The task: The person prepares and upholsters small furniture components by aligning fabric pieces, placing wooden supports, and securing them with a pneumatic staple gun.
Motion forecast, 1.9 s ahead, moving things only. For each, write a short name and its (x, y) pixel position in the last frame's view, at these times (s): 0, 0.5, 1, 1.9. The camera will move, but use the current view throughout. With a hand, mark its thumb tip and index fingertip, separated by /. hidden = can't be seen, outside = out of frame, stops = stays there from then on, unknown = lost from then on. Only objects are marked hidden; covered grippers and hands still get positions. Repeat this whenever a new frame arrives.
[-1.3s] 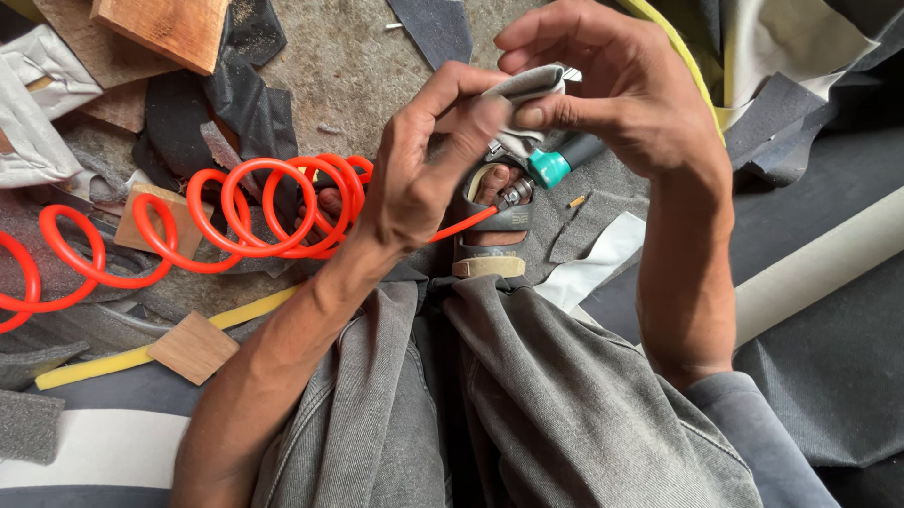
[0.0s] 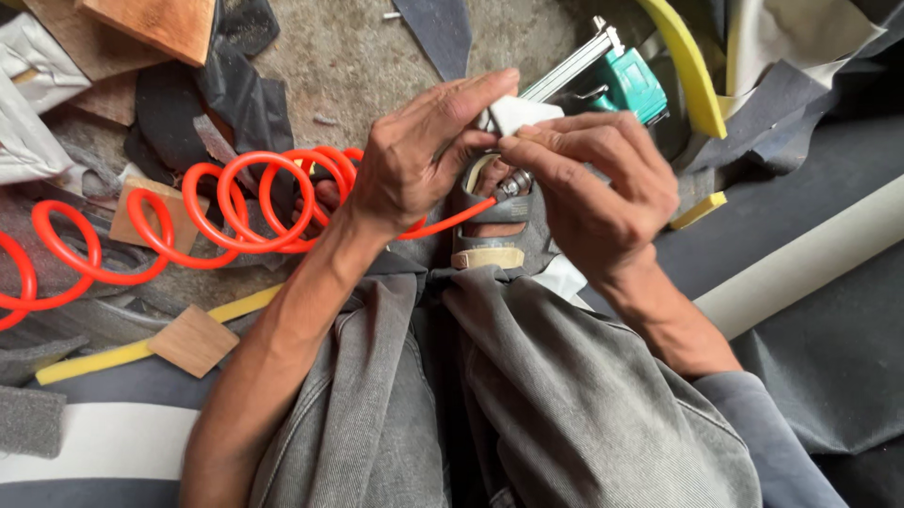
wooden panel wrapped in white fabric: (511, 119) (445, 78) (428, 71) (423, 63)
orange coiled air hose: (229, 212) (229, 212) (229, 212) (239, 258)
left hand: (493, 136)/(500, 78) outside outside (384, 18)/outside
right hand: (515, 146)/(506, 136) outside unknown

